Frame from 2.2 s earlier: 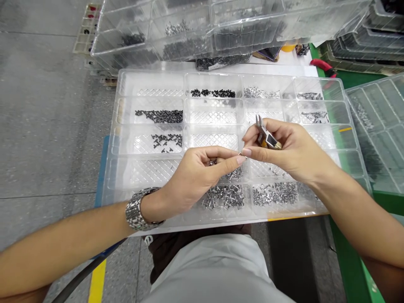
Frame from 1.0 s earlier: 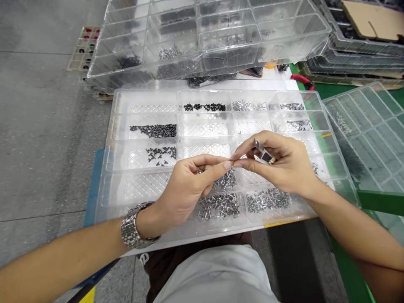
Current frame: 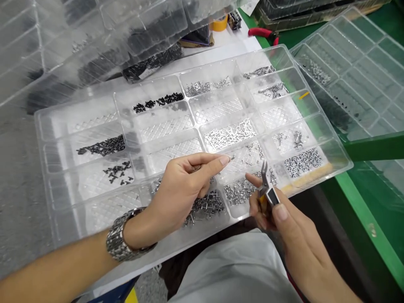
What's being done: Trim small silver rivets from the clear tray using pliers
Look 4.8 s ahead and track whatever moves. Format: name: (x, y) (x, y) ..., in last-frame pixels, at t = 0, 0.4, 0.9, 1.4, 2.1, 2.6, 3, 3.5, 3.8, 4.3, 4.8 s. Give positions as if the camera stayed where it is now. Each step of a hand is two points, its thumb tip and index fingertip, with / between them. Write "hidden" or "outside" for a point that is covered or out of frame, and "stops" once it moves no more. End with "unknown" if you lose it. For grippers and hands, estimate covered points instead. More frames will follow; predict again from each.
yellow-handled cutting pliers: (269, 194) (256, 191) (258, 188) stops
right hand: (275, 210)/(253, 179) (261, 195)/(248, 184) (265, 185)/(244, 192) (265, 179)/(244, 191) (267, 179)/(244, 193) (268, 178)/(244, 190) (268, 179)/(244, 189) (268, 179)/(245, 186) (268, 178)/(247, 185) (265, 178)/(245, 189) (266, 178)/(245, 188)

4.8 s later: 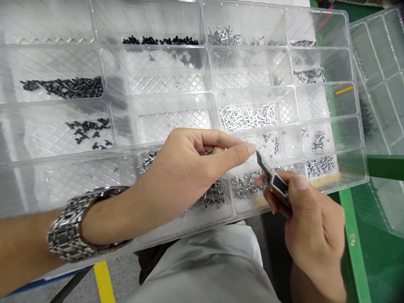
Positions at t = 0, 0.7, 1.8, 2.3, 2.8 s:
yellow-handled cutting pliers: (279, 185) (278, 184) (269, 182) (272, 178) (271, 178)
small silver rivet: (257, 149) (255, 148) (247, 152) (171, 64) (153, 61)
left hand: (261, 151)/(255, 162) (259, 151)/(254, 159) (256, 150)/(244, 158) (177, 75)/(174, 87) (154, 69)/(164, 75)
right hand: (297, 177)/(258, 184) (294, 177)/(257, 189) (289, 173)/(258, 201) (293, 171)/(253, 181) (290, 175)/(254, 188)

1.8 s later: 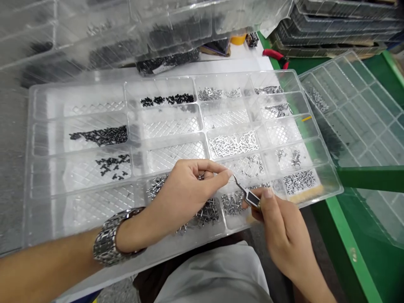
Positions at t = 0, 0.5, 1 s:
small silver rivet: (232, 174) (174, 125) (163, 120)
left hand: (237, 172)/(231, 179) (178, 131)/(176, 136) (164, 126)/(169, 126)
right hand: (264, 189)/(246, 215) (268, 188)/(242, 198) (264, 191)/(243, 204)

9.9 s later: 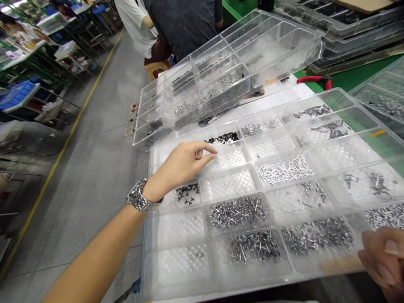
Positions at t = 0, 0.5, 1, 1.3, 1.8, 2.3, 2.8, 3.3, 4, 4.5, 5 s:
yellow-handled cutting pliers: hidden outside (397, 210) (337, 208) (324, 236) (331, 255) (326, 264) (307, 291) outside (341, 293) (314, 266)
bunch of small silver rivets: hidden (217, 204) (231, 219) (261, 218) (271, 230) (269, 246) (262, 261) (252, 261) hidden hidden hidden
small silver rivet: hidden hidden hidden hidden hidden hidden hidden (260, 269) (285, 265) (284, 263) (289, 238)
left hand: (220, 154)/(218, 158) (213, 181)/(231, 179) (214, 186)/(255, 192) (226, 180)/(275, 180) (243, 201)/(282, 193) (229, 222)/(272, 200) (218, 233)/(261, 203) (207, 243)/(247, 205) (249, 265)/(264, 247) (285, 275)/(283, 267) (295, 253)/(288, 249)

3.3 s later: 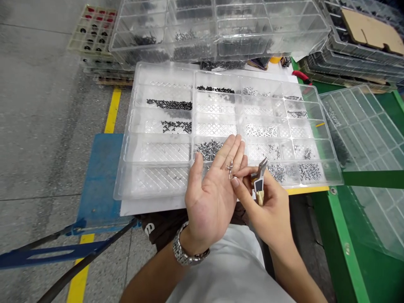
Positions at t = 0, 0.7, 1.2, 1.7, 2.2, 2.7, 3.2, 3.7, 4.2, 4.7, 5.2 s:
yellow-handled cutting pliers: (259, 183) (280, 183) (279, 180) (264, 178) (260, 175) (261, 176) (260, 176) (259, 176) (302, 167) (285, 171) (290, 176)
small silver rivet: (231, 177) (251, 170) (251, 170) (258, 158) (258, 158) (259, 160) (258, 160) (258, 160) (261, 167) (263, 175) (267, 178)
left hand: (198, 149)/(236, 133) (230, 164)/(241, 160) (251, 173)/(249, 173) (259, 164)/(254, 167) (260, 163)/(255, 167) (260, 165)/(257, 169) (260, 166)/(256, 169) (259, 165)/(256, 168) (264, 172)/(256, 176) (265, 179)/(261, 181) (275, 184)/(265, 186)
right hand: (233, 182)/(236, 180) (253, 174)/(253, 175) (254, 173)/(254, 171) (266, 186)/(253, 189) (261, 183)/(252, 187) (263, 181)/(253, 191) (263, 182)/(252, 188) (259, 183)/(253, 188) (278, 168)/(274, 164) (267, 175)/(266, 175) (269, 181)/(269, 181)

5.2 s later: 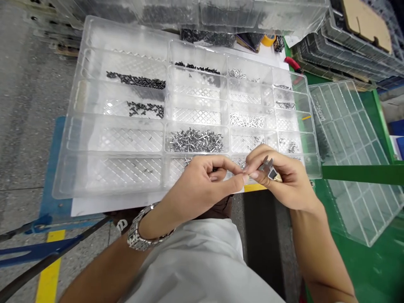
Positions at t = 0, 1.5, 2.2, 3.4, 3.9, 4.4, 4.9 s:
yellow-handled cutting pliers: (271, 172) (271, 153) (264, 147) (236, 172) (254, 177) (256, 177) (271, 169)
small silver rivet: hidden hidden hidden hidden hidden (231, 165) (240, 165)
left hand: (254, 181)/(245, 182) (243, 174)/(238, 177) (197, 106)/(187, 114) (215, 140)/(224, 140) (216, 140)/(236, 140) (209, 142)/(237, 138) (226, 156)/(241, 145)
right hand: (249, 176)/(248, 177) (257, 152)/(257, 150) (258, 146)/(255, 139) (226, 171)/(230, 166) (232, 169)/(240, 167) (235, 171)/(243, 173) (242, 166)/(250, 168)

